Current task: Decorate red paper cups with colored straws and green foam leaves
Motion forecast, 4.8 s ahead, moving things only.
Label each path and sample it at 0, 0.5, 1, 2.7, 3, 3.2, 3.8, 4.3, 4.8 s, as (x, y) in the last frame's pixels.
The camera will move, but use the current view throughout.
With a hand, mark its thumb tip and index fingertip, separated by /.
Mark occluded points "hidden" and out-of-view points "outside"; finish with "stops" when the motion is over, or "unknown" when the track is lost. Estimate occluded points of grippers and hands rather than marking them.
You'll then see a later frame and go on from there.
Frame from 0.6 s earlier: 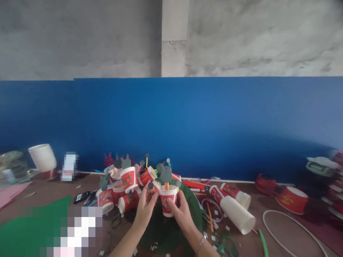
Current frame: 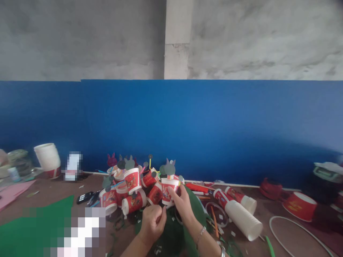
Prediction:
red paper cup decorated with straws and green foam shapes: (169, 190) (155, 179) (152, 181) (148, 180) (149, 182) (146, 178) stops
plain red paper cup: hidden hidden hidden hidden hidden hidden (266, 220) (288, 208) (224, 194)
curved dark green foam sheet: (175, 226) (175, 226) (175, 226) (175, 226) (175, 226) (175, 226) (175, 226) (187, 233) outside
left hand: (163, 208)/(159, 224) (163, 209)/(161, 225) (163, 209)/(162, 226) (157, 198)/(159, 198) (159, 199)/(161, 201) (155, 195)/(154, 187) (162, 203)/(164, 199) (165, 217)/(176, 209) (171, 206)/(164, 219)
right hand: (170, 186)/(171, 185) (155, 176)/(161, 173) (151, 180)/(160, 173) (245, 204)/(248, 211) (251, 224)/(269, 243) (252, 225)/(263, 241) (265, 219)/(263, 221) (298, 213)/(298, 213) (241, 191)/(240, 196)

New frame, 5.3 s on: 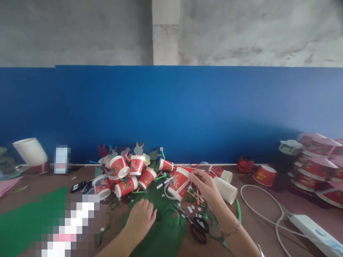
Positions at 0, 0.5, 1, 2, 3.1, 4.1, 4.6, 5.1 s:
plain red paper cup: (180, 183) (167, 192) (163, 181) (156, 162) (157, 195) (153, 191) stops
black-handled scissors: (195, 224) (195, 224) (195, 224) hidden (172, 205) (172, 216) stops
curved dark green foam sheet: (162, 225) (155, 231) stops
left hand: (152, 211)/(151, 216) (168, 194)/(165, 188) unknown
right hand: (188, 174)/(190, 179) (177, 184)/(179, 190) (162, 230)/(157, 203) (167, 205)/(161, 208) (173, 210)/(170, 203) (171, 216)/(160, 200) (173, 221)/(160, 198) (172, 218)/(161, 196)

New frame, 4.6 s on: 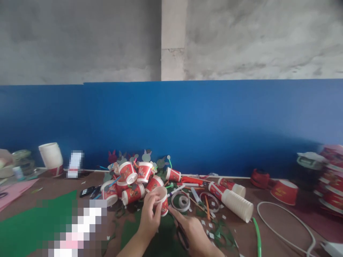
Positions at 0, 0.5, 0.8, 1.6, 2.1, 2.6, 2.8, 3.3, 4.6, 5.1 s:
black-handled scissors: (180, 230) (179, 229) (178, 230) (183, 218) (179, 227) (178, 229) (185, 219) (181, 227) (184, 217) (177, 230)
right hand: (181, 237)/(167, 208) (180, 233)/(168, 206) (181, 234)/(168, 206) (174, 221)/(168, 208) (178, 231)/(169, 210) (177, 234)/(170, 209) (176, 218)/(169, 214) (178, 232)/(168, 208) (176, 222)/(169, 209) (180, 234)/(170, 210)

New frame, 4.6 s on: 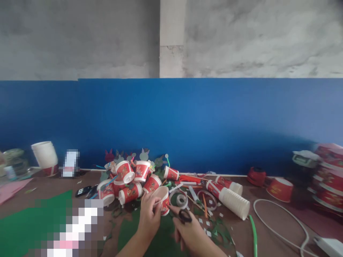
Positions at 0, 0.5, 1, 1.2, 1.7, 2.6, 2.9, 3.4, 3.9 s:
black-handled scissors: (181, 216) (175, 228) (174, 229) (182, 213) (175, 227) (183, 219) (175, 228) (177, 223) (182, 212)
right hand: (174, 221)/(167, 208) (177, 232)/(168, 209) (177, 233)/(168, 206) (170, 218)/(167, 205) (177, 231)/(168, 207) (173, 214)/(165, 210) (176, 231)/(168, 208) (174, 226)/(167, 208) (169, 212)/(165, 205)

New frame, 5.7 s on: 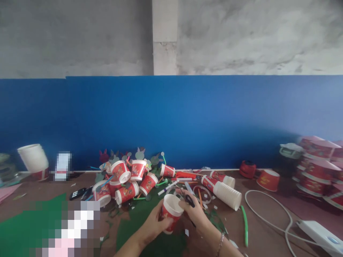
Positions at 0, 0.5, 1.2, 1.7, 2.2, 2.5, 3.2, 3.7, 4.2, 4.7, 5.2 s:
plain red paper cup: (171, 213) (173, 208) (170, 207) (164, 202) (159, 201) (157, 197) stops
black-handled scissors: (189, 201) (187, 202) (181, 209) (183, 208) (183, 223) (178, 224) (176, 222) (177, 217) (180, 213) (179, 221) (179, 215)
left hand: (173, 220)/(175, 200) (173, 223)/(172, 198) (173, 222)/(161, 189) (165, 212)/(168, 213) (160, 205)/(160, 203) (155, 201)/(156, 200) (155, 201)/(157, 201) (156, 201)/(157, 203) stops
right hand: (180, 202)/(177, 191) (178, 199)/(178, 190) (176, 202)/(177, 190) (175, 197)/(176, 192) (175, 212)/(166, 203) (175, 222)/(166, 206) (172, 219)/(165, 210) (172, 216)/(167, 216) (172, 210)/(164, 218) (171, 211)/(162, 217) (170, 208)/(165, 217)

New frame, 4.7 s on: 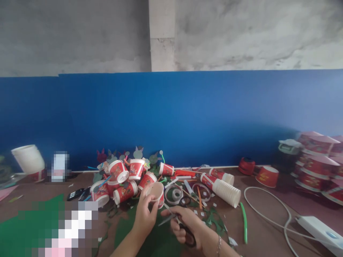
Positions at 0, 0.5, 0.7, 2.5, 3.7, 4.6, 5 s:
black-handled scissors: (178, 219) (178, 214) (179, 215) (178, 217) (179, 210) (176, 225) (176, 225)
orange straw: (199, 197) (199, 197) (199, 197) (199, 197) (199, 197) (195, 189) (193, 186)
left hand: (156, 200)/(157, 203) (157, 199)/(157, 202) (157, 199)/(158, 202) (158, 200)/(160, 202) (165, 201)/(158, 191) (162, 199)/(155, 188) (164, 202)/(158, 189)
right hand: (170, 210)/(161, 216) (169, 206)/(164, 215) (170, 206)/(163, 214) (171, 209)/(164, 217) (176, 210)/(174, 217) (192, 195)/(189, 197) (194, 198)/(191, 197)

